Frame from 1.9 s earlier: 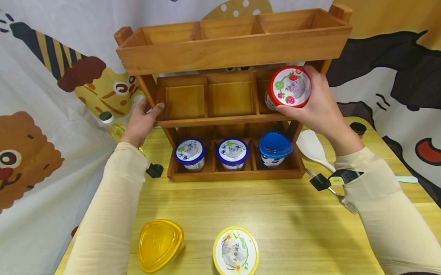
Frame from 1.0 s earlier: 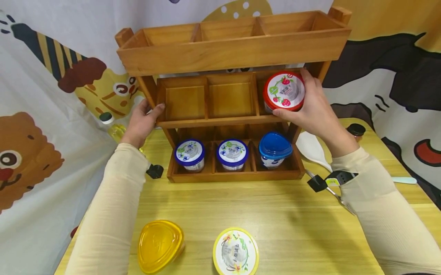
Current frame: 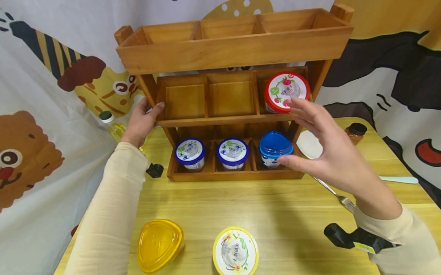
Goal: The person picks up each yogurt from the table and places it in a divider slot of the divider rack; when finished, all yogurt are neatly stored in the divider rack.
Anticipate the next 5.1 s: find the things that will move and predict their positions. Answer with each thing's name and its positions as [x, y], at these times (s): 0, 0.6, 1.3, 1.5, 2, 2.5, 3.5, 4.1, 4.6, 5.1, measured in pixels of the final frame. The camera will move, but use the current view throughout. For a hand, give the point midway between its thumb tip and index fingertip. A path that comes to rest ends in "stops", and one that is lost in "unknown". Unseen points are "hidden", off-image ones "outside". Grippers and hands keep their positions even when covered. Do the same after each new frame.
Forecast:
round yellow-rimmed yogurt cup: [236, 252] [236, 252] [236, 252] [236, 252] [236, 252] [236, 253] [244, 188] [245, 138] [239, 105] [237, 94]
right hand: [286, 132] [261, 194] [245, 241] [243, 244] [239, 249] [238, 252] [250, 188] [252, 139] [243, 106] [242, 95]

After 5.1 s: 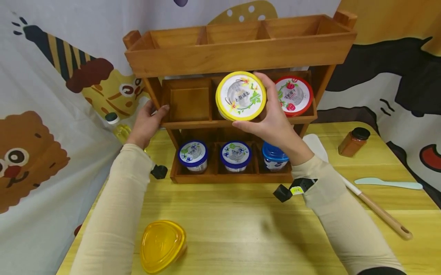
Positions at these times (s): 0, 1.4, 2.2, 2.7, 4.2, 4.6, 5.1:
round yellow-rimmed yogurt cup: [241, 97] [232, 97] [235, 99] stops
right hand: [246, 98] [237, 96] [238, 95] [233, 103] [184, 220] [173, 231] [163, 238]

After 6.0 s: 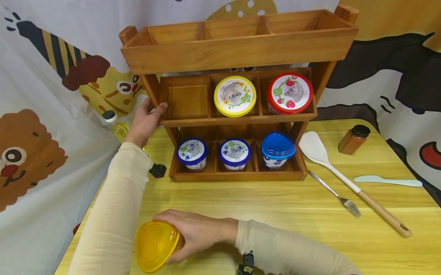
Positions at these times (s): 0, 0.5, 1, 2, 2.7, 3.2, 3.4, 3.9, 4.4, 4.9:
triangular yellow-lidded yogurt cup: [158, 246] [146, 253] [143, 254] [142, 256] [185, 218] [211, 176] [212, 156] [192, 114] [182, 97] [178, 101]
right hand: [158, 242] [152, 247] [143, 256] [141, 257] [183, 219] [209, 178] [211, 158] [190, 115] [180, 98] [176, 103]

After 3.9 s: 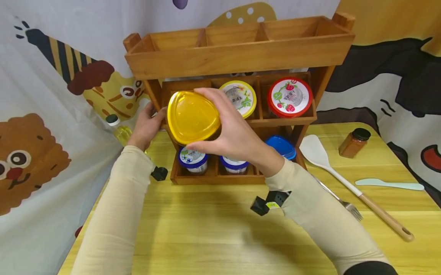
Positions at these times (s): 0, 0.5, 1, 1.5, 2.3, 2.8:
triangular yellow-lidded yogurt cup: [193, 118] [183, 101] stops
right hand: [191, 119] [182, 102] [178, 107] [179, 103] [179, 102] [185, 113]

